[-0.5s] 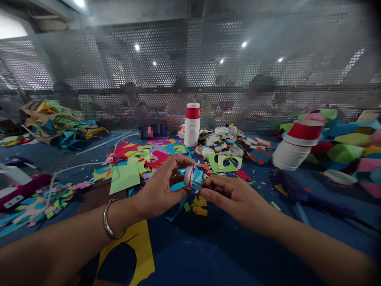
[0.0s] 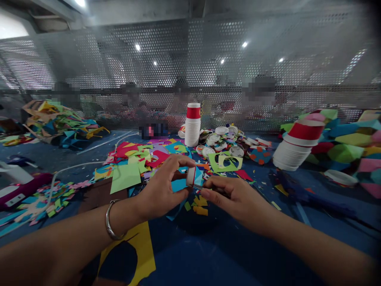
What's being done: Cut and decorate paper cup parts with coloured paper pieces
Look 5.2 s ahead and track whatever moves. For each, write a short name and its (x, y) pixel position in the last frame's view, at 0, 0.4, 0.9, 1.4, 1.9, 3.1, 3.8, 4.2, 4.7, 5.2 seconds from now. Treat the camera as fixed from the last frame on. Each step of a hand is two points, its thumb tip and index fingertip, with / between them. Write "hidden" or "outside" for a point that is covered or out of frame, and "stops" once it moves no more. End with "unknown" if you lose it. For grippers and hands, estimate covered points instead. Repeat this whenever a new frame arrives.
white paper cup base with red edge: (191, 176) (191, 177) (191, 177) (191, 178) (191, 176) (194, 204) (191, 185) (193, 190) stops
small dark thread snips: (211, 188) (212, 189) (214, 183) (214, 183) (213, 180) (214, 182) (211, 184) stops
light blue paper piece: (188, 182) (187, 183) (186, 183) (186, 184) (184, 183) (188, 166) stops
left hand: (188, 190)/(196, 167) (195, 190)/(195, 167) (193, 190)/(195, 167) (191, 192)/(197, 168) (193, 187)/(196, 168) (207, 206)/(203, 204) (195, 190)/(192, 189) (202, 198)/(193, 194) stops
right hand: (201, 190)/(205, 201) (201, 189)/(207, 202) (203, 185)/(209, 198) (203, 185)/(211, 199) (205, 181)/(213, 195) (204, 195)/(210, 198) (203, 189)/(207, 193) (201, 194)/(210, 200) (202, 193)/(214, 202) (201, 191)/(218, 201)

